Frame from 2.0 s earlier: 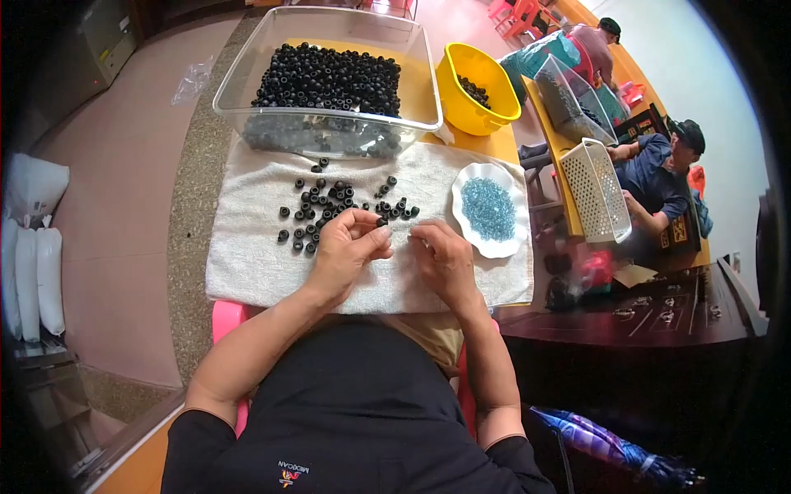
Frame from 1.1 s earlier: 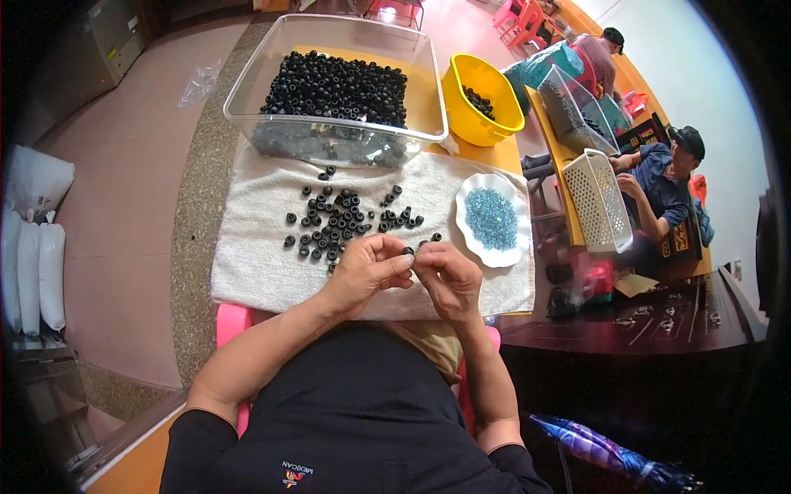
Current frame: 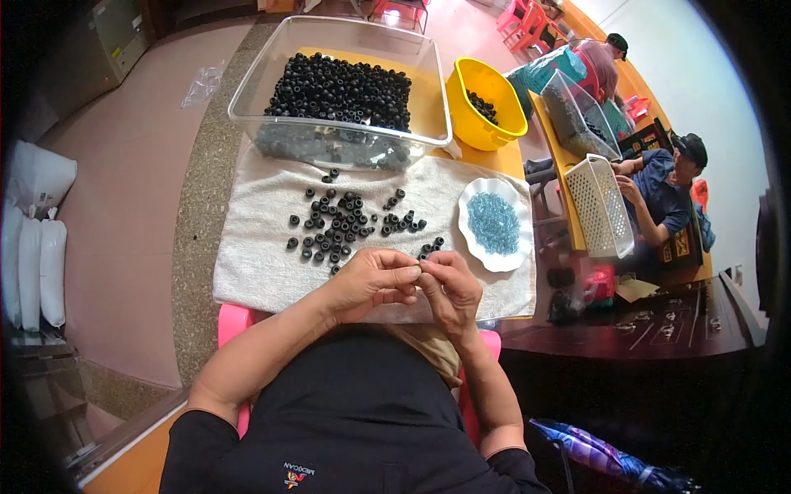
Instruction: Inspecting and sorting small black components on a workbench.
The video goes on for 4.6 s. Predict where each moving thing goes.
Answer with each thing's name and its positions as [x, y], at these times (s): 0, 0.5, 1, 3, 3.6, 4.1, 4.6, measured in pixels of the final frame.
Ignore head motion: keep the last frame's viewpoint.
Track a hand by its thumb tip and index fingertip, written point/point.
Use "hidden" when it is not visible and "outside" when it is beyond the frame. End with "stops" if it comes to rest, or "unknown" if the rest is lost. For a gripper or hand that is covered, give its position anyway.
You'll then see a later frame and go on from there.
small black ring-shaped component: [420, 266] [419, 265] [416, 260] [415, 255] stops
left hand: [414, 270]/[421, 271] [414, 270]/[419, 266] [414, 267]/[416, 263] [412, 263]/[415, 262] [407, 254]/[411, 255] stops
right hand: [418, 278]/[421, 265] [418, 215]/[416, 206] [411, 221]/[413, 213] [419, 264]/[419, 257] [418, 261]/[424, 247] [418, 262]/[424, 246] [410, 262]/[423, 246]

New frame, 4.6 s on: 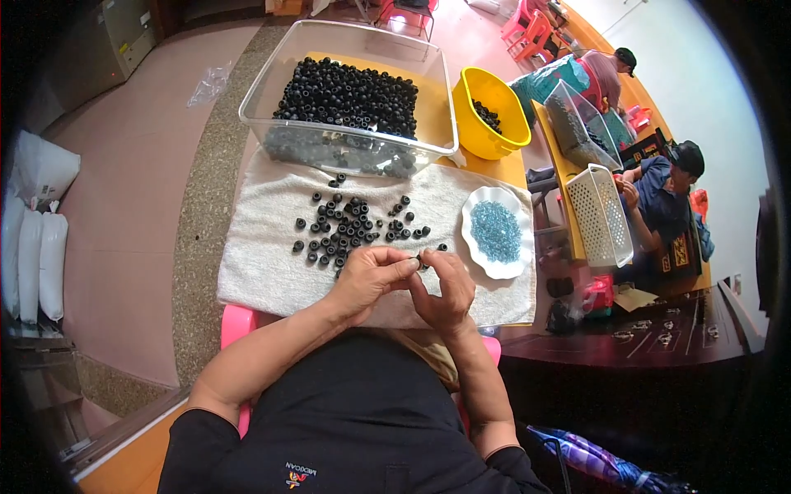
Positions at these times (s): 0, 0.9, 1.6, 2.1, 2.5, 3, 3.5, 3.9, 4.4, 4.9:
left hand: [411, 262]/[416, 263] [412, 261]/[421, 263] [420, 271]/[422, 266] stops
right hand: [414, 268]/[428, 252] [414, 268]/[426, 251] [428, 278]/[427, 269] [430, 280]/[431, 275] [429, 282]/[431, 277] [429, 285]/[432, 276] [428, 274]/[428, 265] [430, 277]/[432, 272] stops

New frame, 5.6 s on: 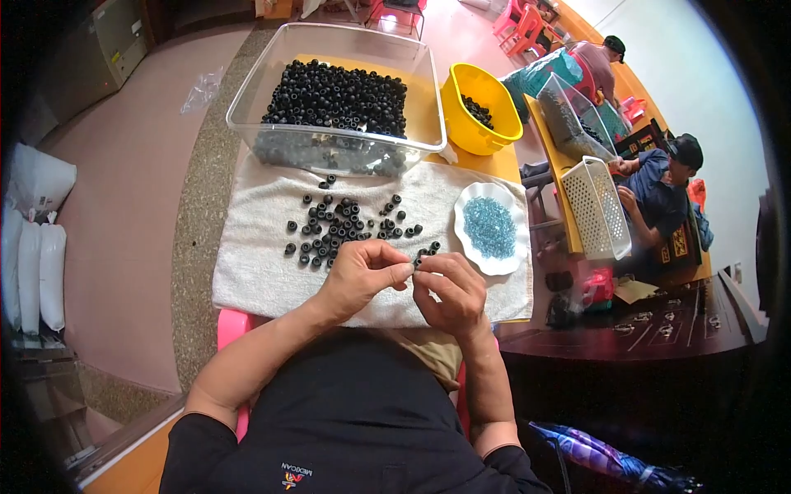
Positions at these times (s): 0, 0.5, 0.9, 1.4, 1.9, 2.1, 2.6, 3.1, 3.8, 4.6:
small black ring-shaped component: [414, 266] [419, 278] [420, 281] [420, 274] [422, 282] [423, 283] [413, 260] [413, 260] [414, 263] [422, 269]
left hand: [408, 270]/[409, 267] [413, 280]/[415, 275] [413, 281]/[417, 275] [415, 281]/[414, 272] [414, 287]/[415, 279] [415, 287]/[416, 280] [407, 267]/[406, 257] [403, 264]/[404, 258] [406, 266]/[409, 263] [416, 277]/[417, 271]
right hand: [421, 279]/[422, 278] [426, 288]/[429, 286] [432, 284]/[436, 283] [431, 272]/[425, 270] [430, 279]/[425, 279] [430, 279]/[428, 280] [413, 277]/[421, 264] [407, 271]/[420, 255] [412, 276]/[418, 259] [428, 273]/[423, 270]

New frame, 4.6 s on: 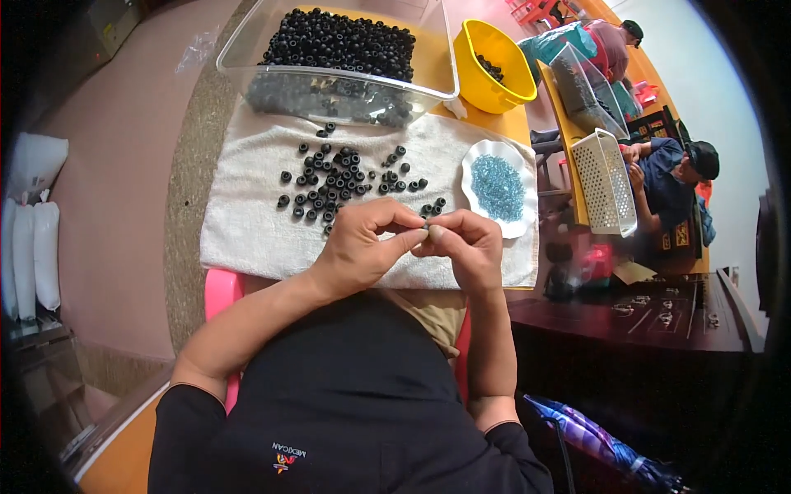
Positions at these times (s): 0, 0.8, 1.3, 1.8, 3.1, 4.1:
small black ring-shaped component: [426, 227] [430, 233] [424, 225] [425, 231] [423, 227] [416, 214]
left hand: [420, 235]/[421, 229] [422, 240]/[421, 233] [418, 236]/[416, 226] [417, 240]/[416, 233] [419, 236]/[416, 231] [409, 221]/[407, 214]

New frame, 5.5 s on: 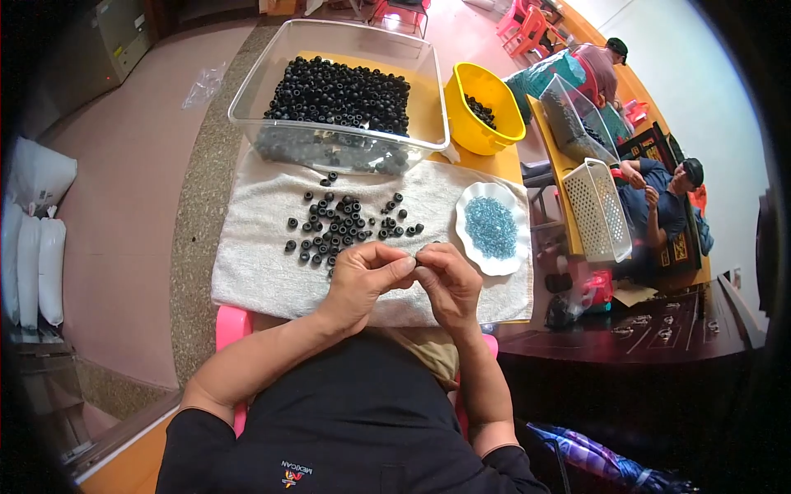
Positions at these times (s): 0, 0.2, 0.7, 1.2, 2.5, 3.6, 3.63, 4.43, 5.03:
small black ring-shaped component: [415, 262] [417, 263] [414, 266] [411, 269] [364, 214] [389, 229] [389, 230] [382, 224] [377, 219]
left hand: [407, 261]/[408, 260] [407, 264]/[407, 261] [411, 273]/[409, 263] [415, 277]/[414, 265] [362, 216]/[363, 210] [378, 222]/[386, 223] [379, 223]/[387, 223] [394, 254]/[395, 241] [372, 219]/[370, 217]
right hand: [415, 271]/[419, 258] [418, 271]/[421, 262] [410, 275]/[418, 263] [410, 284]/[417, 260] [406, 255]/[403, 243] [396, 235]/[396, 220] [395, 238]/[395, 222] [392, 262]/[395, 242] [399, 262]/[396, 248]

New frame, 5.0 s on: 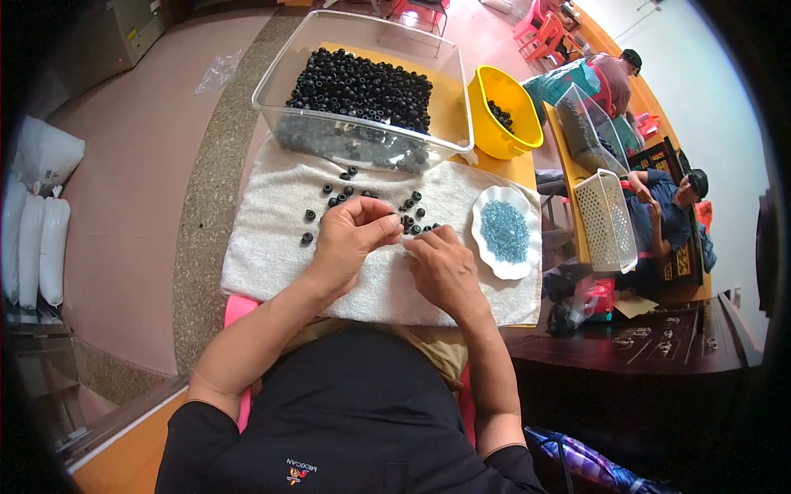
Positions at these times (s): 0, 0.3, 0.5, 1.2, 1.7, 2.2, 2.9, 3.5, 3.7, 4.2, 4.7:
small black ring-shaped component: [397, 216] [396, 212] [414, 228] hidden hidden hidden [425, 268] [421, 250] [417, 246] [416, 243] [425, 252]
left hand: [392, 216]/[390, 213] [392, 215]/[393, 208] [406, 235]/[410, 227] [416, 288]/[416, 269] [419, 288]/[418, 270] [419, 284]/[416, 272] [420, 267]/[417, 261] [414, 250]/[420, 242] [412, 247]/[419, 240] [410, 241]/[413, 235] [415, 249]/[416, 245]
right hand: [414, 260]/[412, 246] [420, 251]/[412, 241] [433, 241]/[431, 233] [425, 289]/[426, 281] [425, 285]/[426, 281] [425, 281]/[426, 280] [436, 274]/[439, 270] [438, 265]/[439, 262] [442, 259]/[438, 259] [437, 263]/[436, 259] [422, 266]/[434, 260]

